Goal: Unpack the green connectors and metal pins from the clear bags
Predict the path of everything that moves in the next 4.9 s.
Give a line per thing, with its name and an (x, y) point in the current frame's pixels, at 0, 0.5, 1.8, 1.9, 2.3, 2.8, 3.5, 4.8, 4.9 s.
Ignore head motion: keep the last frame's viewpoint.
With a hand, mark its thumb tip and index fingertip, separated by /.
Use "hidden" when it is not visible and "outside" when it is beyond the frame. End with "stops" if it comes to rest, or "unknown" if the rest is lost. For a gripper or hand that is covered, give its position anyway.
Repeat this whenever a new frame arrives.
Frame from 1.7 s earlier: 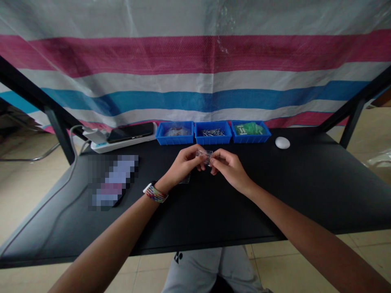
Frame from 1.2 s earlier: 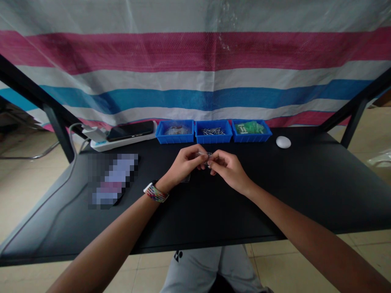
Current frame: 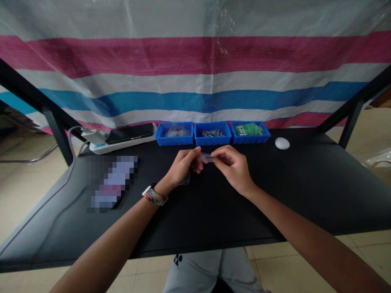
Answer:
small clear bag of pins: (206, 158) (210, 154) (178, 130) stops
small clear bag of pins: (185, 180) (185, 180) (185, 180) (183, 179) (201, 166) (206, 154) (206, 156) (208, 155) (208, 154)
left hand: (202, 147)/(203, 165) (207, 153)/(209, 154) (169, 130)/(170, 131) (166, 130)/(172, 131) (188, 140)/(197, 153) (211, 161)/(205, 164) (208, 159)/(206, 165) (208, 154)/(206, 161) (207, 153)/(207, 160)
right hand: (212, 158)/(212, 159) (212, 156)/(215, 147) (189, 199)/(177, 183) (191, 194)/(182, 182) (205, 164)/(204, 166) (207, 163)/(209, 154) (204, 164)/(210, 155) (215, 157)/(211, 147) (213, 157)/(214, 143)

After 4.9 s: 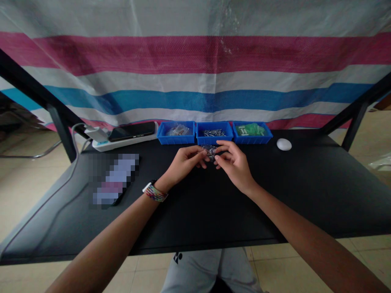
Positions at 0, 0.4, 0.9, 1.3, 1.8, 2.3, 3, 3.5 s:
small clear bag of pins: (210, 153) (209, 155) (208, 156) (183, 130) (181, 129) hidden hidden hidden
blue plastic bin: (177, 133) (177, 133) (177, 133) (177, 133) (177, 133) (180, 152) (210, 172) (226, 169)
pile of clear bags of pins: (178, 131) (178, 131) (178, 131) (178, 131) (179, 130) (181, 153) (200, 168) hidden
left hand: (209, 153)/(209, 159) (211, 156)/(204, 166) (206, 155)/(207, 159) (183, 133)/(183, 134) (184, 144)/(185, 134) (192, 161)/(194, 158) (215, 168)/(210, 153) (218, 159)/(224, 157)
right hand: (214, 157)/(216, 143) (212, 157)/(215, 157) (215, 160)/(208, 160) (215, 163)/(204, 155) (212, 167)/(202, 164) (215, 163)/(208, 151) (229, 171)/(226, 154) (225, 166)/(228, 143)

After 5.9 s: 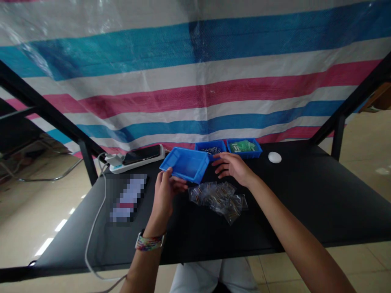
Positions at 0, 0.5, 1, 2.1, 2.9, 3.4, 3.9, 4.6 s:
blue plastic bin: (185, 165) (174, 163) (179, 154) stops
blue plastic bin: (211, 150) (212, 153) (214, 158) (213, 161) (212, 162) (215, 163) (252, 168) (255, 178)
bunch of loose metal pins: (211, 151) (210, 153) (212, 158) (213, 160) (212, 162) (212, 165) (246, 170) (255, 182)
left hand: (174, 167)/(174, 173) (167, 164)/(163, 166) (173, 165)/(167, 161) (185, 158)/(185, 157) (190, 163)/(193, 151) (215, 174)/(213, 149) (258, 176)/(240, 154) (230, 213)/(233, 200)
right hand: (220, 156)/(214, 158) (221, 164)/(218, 158) (225, 164)/(225, 161) (223, 166)/(225, 167) (221, 167)/(223, 170) (224, 166)/(224, 164) (259, 162)/(248, 159) (248, 164)/(245, 171)

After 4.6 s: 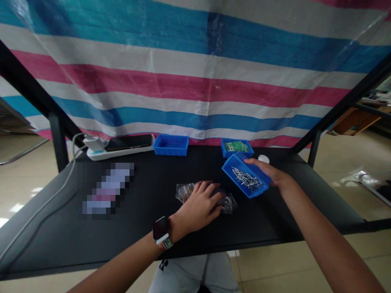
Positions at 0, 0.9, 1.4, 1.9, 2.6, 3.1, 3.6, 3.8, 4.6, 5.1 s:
blue plastic bin: (247, 176) (225, 171) (234, 168) (252, 137) (213, 141) (207, 149) stops
pile of clear bags of pins: (205, 197) (209, 206) stops
bunch of loose metal pins: (247, 179) (223, 184) (229, 187) stops
left hand: (221, 208)/(225, 196) (232, 229)/(241, 215) (239, 222)/(247, 207) (227, 181)/(220, 166) (228, 188)/(225, 176) (228, 190)/(224, 175) (228, 190)/(224, 176) (228, 191)/(223, 179) stops
right hand: (242, 162)/(237, 169) (216, 171)/(210, 166) (228, 169)/(218, 160) (256, 125)/(248, 129) (213, 134)/(214, 132) (205, 142)/(201, 143) (201, 157)/(198, 155) (199, 155)/(198, 155) (192, 153)/(191, 145) (181, 152)/(181, 151)

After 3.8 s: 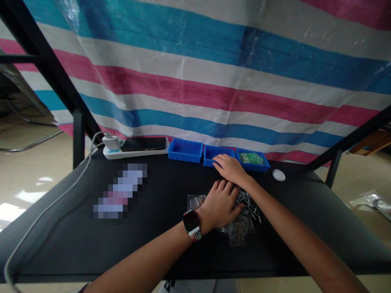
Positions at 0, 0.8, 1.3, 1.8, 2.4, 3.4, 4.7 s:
blue plastic bin: (253, 161) (253, 161) (253, 161) (253, 161) (252, 160) (266, 164) (300, 206)
pile of clear bags of pins: (222, 221) (222, 221) (222, 221) (222, 221) (222, 221) (227, 214) (234, 217)
bags of green connectors: (252, 159) (252, 159) (252, 159) (252, 159) (251, 157) (265, 160) (298, 204)
left hand: (244, 206)/(238, 192) (244, 205)/(237, 192) (243, 206)/(236, 193) (243, 205)/(237, 192) (244, 204)/(241, 192) (229, 196)/(228, 178) (218, 189)/(210, 193)
right hand: (213, 163)/(212, 163) (207, 160)/(206, 152) (195, 159)/(194, 158) (196, 158)/(194, 150) (263, 157)/(260, 155) (278, 160)/(278, 162) (324, 211)/(320, 208)

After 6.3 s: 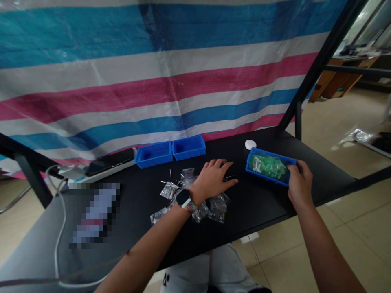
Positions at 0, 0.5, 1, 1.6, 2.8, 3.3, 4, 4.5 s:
blue plastic bin: (270, 168) (271, 168) (251, 169) (221, 172) (232, 153) (220, 142) (216, 144) (216, 144)
pile of clear bags of pins: (197, 203) (197, 203) (197, 203) (197, 203) (197, 203) (197, 203) (185, 204) (193, 204)
bunch of loose metal pins: (177, 181) (204, 194) (203, 193) (171, 184) (171, 184) (171, 184) (189, 198) (190, 196)
bags of green connectors: (268, 166) (269, 167) (251, 168) (214, 183) (226, 195) (225, 192) (216, 189) (212, 188)
left hand: (236, 182)/(232, 165) (211, 178)/(211, 180) (204, 183)/(204, 173) (214, 191)/(208, 167) (229, 199)/(225, 185) (226, 197)/(226, 186) (189, 179)/(192, 167) (190, 205)/(190, 181)
right hand: (289, 165)/(288, 163) (290, 166)/(290, 163) (270, 167)/(270, 164) (230, 182)/(228, 174) (249, 152)/(249, 147) (230, 132)/(229, 132) (255, 206)/(252, 188) (221, 196)/(220, 171)

